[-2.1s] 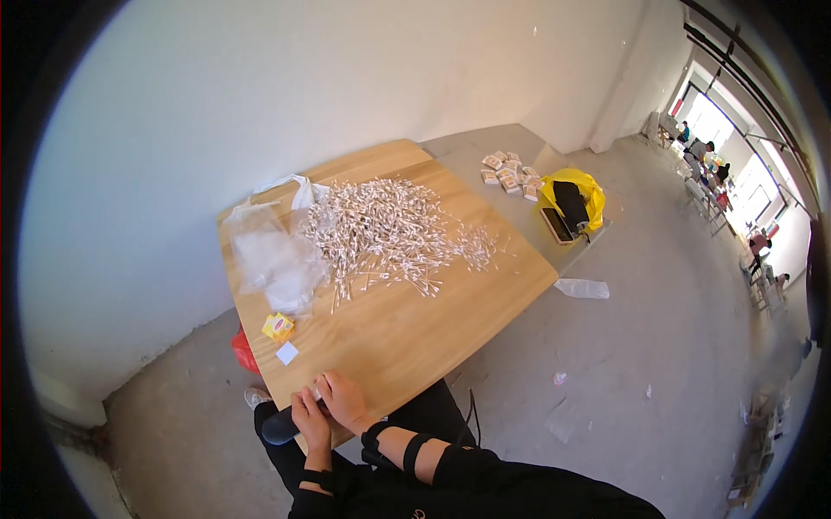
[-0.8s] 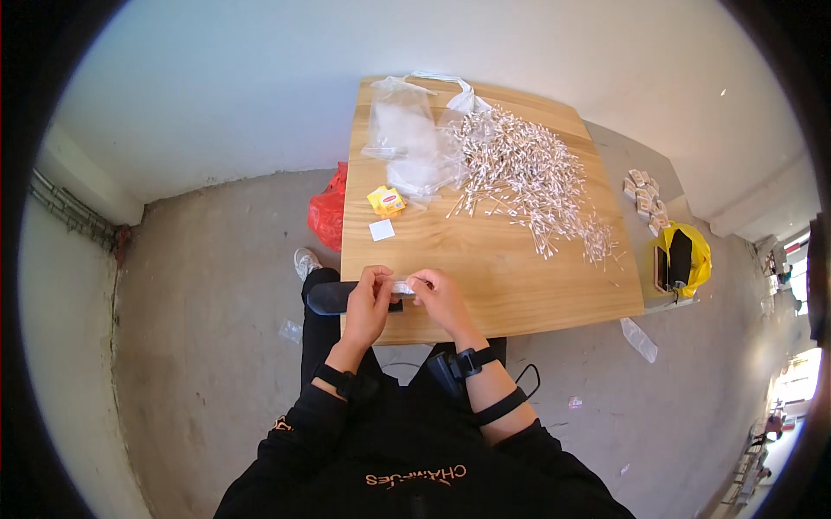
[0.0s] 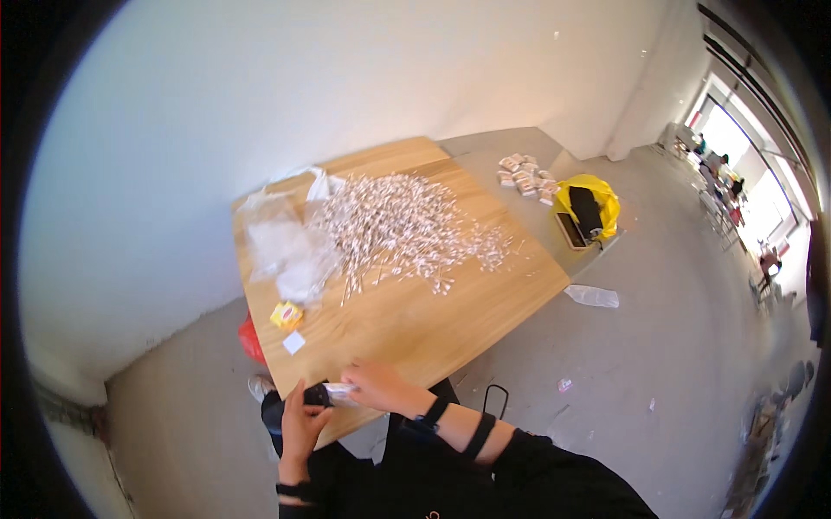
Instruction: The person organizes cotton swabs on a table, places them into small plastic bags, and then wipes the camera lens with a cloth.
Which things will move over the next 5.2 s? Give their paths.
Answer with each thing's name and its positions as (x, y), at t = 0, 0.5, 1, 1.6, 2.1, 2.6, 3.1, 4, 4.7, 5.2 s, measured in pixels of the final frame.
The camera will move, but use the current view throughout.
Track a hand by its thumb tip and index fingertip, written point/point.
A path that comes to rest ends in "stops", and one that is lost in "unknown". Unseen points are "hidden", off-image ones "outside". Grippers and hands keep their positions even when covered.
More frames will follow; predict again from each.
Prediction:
crumpled white tissue: hidden hidden hidden hidden (221, 516) outside outside (217, 502) (216, 490) (215, 472)
left hand: (326, 408)/(306, 382) (289, 468)/(281, 458) outside outside outside/(214, 515) outside outside (219, 514)/(207, 511) outside outside
right hand: (346, 383)/(347, 378) (484, 311)/(486, 305) (416, 374)/(415, 368) (392, 389)/(387, 376) outside outside (203, 510)/(194, 498) (210, 467)/(209, 468) (216, 463)/(209, 457) (212, 426)/(205, 424)

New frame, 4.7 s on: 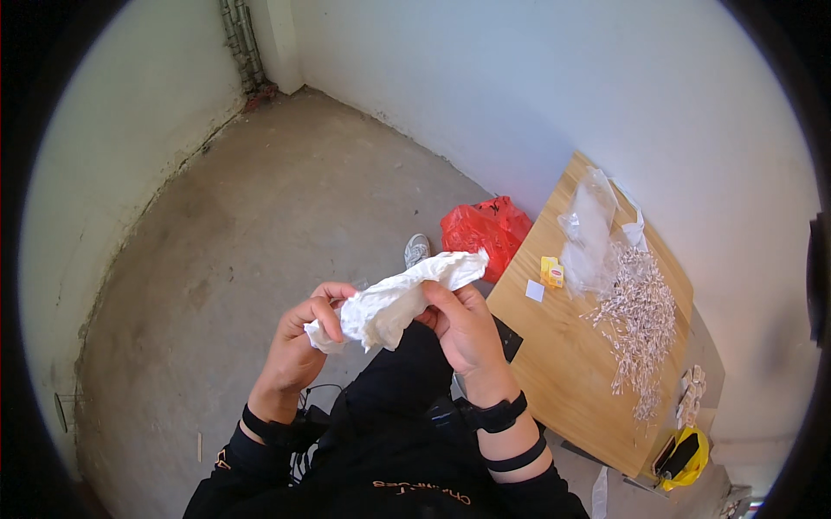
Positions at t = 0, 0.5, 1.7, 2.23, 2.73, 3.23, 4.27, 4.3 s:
crumpled white tissue: (392, 302) (408, 289) (407, 329) (419, 315) (404, 406) (434, 425) (383, 420) (392, 417)
left hand: (342, 326)/(337, 338) (318, 304)/(327, 312) (407, 330)/(413, 319) (403, 333)/(402, 304) (367, 471)/(370, 415) outside outside outside
right hand: (425, 289)/(417, 272) (469, 268)/(457, 256) (423, 293)/(417, 283) (463, 279)/(451, 262) (588, 444)/(619, 392) outside outside outside

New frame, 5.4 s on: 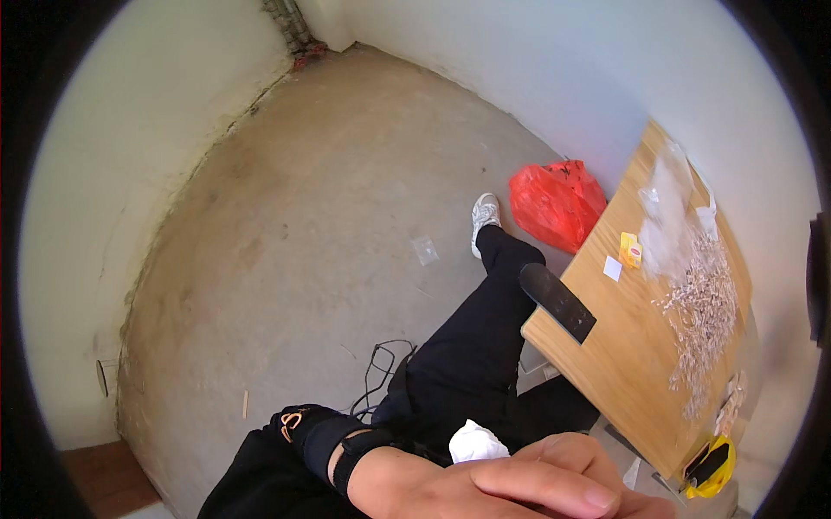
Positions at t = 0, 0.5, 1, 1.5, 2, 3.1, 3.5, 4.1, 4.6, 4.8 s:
crumpled white tissue: (476, 445) (481, 439) (492, 438) (520, 451) hidden (535, 304) (564, 446) (587, 477) (594, 473) (559, 473)
right hand: (469, 503)/outside (466, 502)/(464, 513) (476, 517)/outside (504, 517)/(492, 513) (554, 490)/(546, 477) (579, 304)/(588, 271) (593, 377)/(600, 373) unknown

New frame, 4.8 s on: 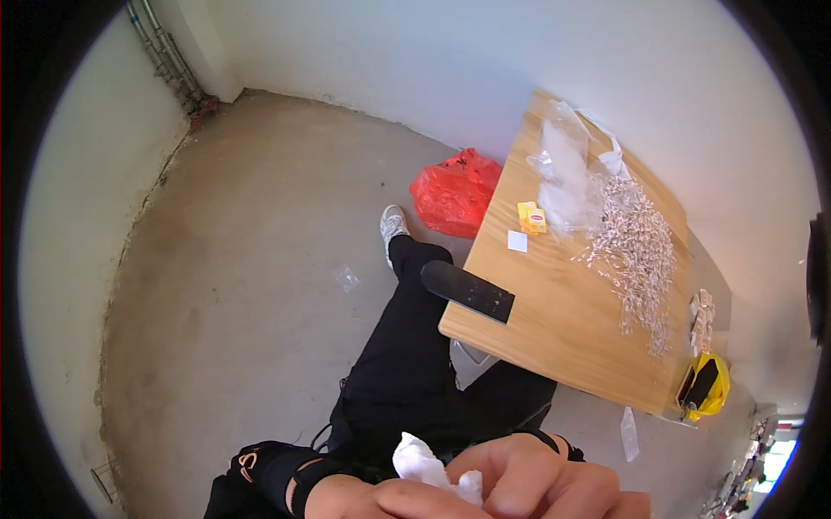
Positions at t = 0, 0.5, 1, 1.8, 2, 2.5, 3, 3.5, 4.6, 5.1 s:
crumpled white tissue: (426, 466) (438, 441) (440, 462) (555, 513) (463, 290) (405, 326) (316, 428) (334, 413) hidden hidden
left hand: outside outside outside outside/(479, 467) (479, 419)/(435, 249) (344, 302)/(399, 292) (311, 426)/(326, 421) (334, 425)/(340, 408) (347, 410)/(357, 401) (347, 419)/(369, 391)
right hand: outside outside outside outside/(489, 421) (441, 357)/(438, 273) (419, 320)/(411, 295) (486, 345)/(479, 326) outside unknown

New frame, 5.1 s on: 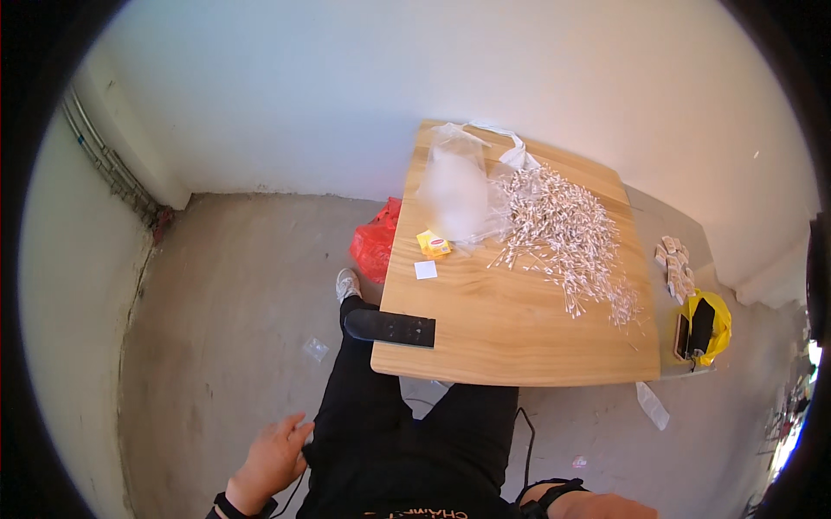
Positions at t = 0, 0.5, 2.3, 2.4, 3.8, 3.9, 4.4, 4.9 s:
left hand: (305, 458)/(314, 431) outside (531, 488)/(533, 497) (525, 488)/(528, 493) (402, 309)/(406, 308) (403, 308)/(405, 308) (430, 305)/(425, 274) (457, 262)/(464, 254)
right hand: outside outside (612, 510)/(616, 503) (611, 512)/(615, 505) (576, 455)/(565, 468) (583, 432)/(570, 442) (575, 393)/(554, 409) (520, 315)/(507, 313)

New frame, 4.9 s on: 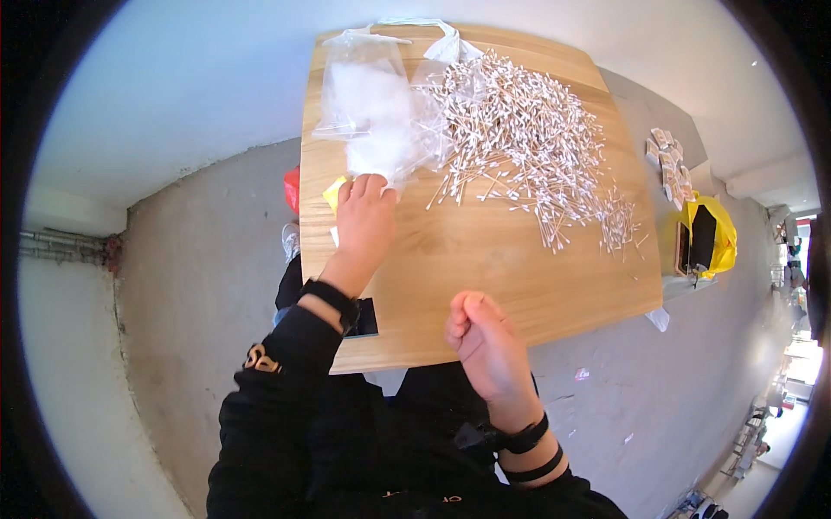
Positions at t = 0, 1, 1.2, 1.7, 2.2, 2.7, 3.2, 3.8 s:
small clear plastic bag: hidden (357, 300) (344, 309) (322, 337) (311, 350) (287, 350) (287, 325) (280, 323)
left hand: (386, 210)/(392, 198) (360, 307)/(360, 299) (353, 318)/(354, 316) (327, 350)/(324, 356) (322, 367)/(291, 326) (306, 370)/(280, 325) (293, 343)/(278, 308) (291, 341)/(277, 304)
right hand: (472, 302)/(453, 302) (373, 308)/(369, 290) (364, 318)/(362, 305) (338, 349)/(336, 344) (323, 349)/(323, 343) (323, 345)/(323, 339) (402, 323)/(398, 315) (402, 331)/(399, 325)

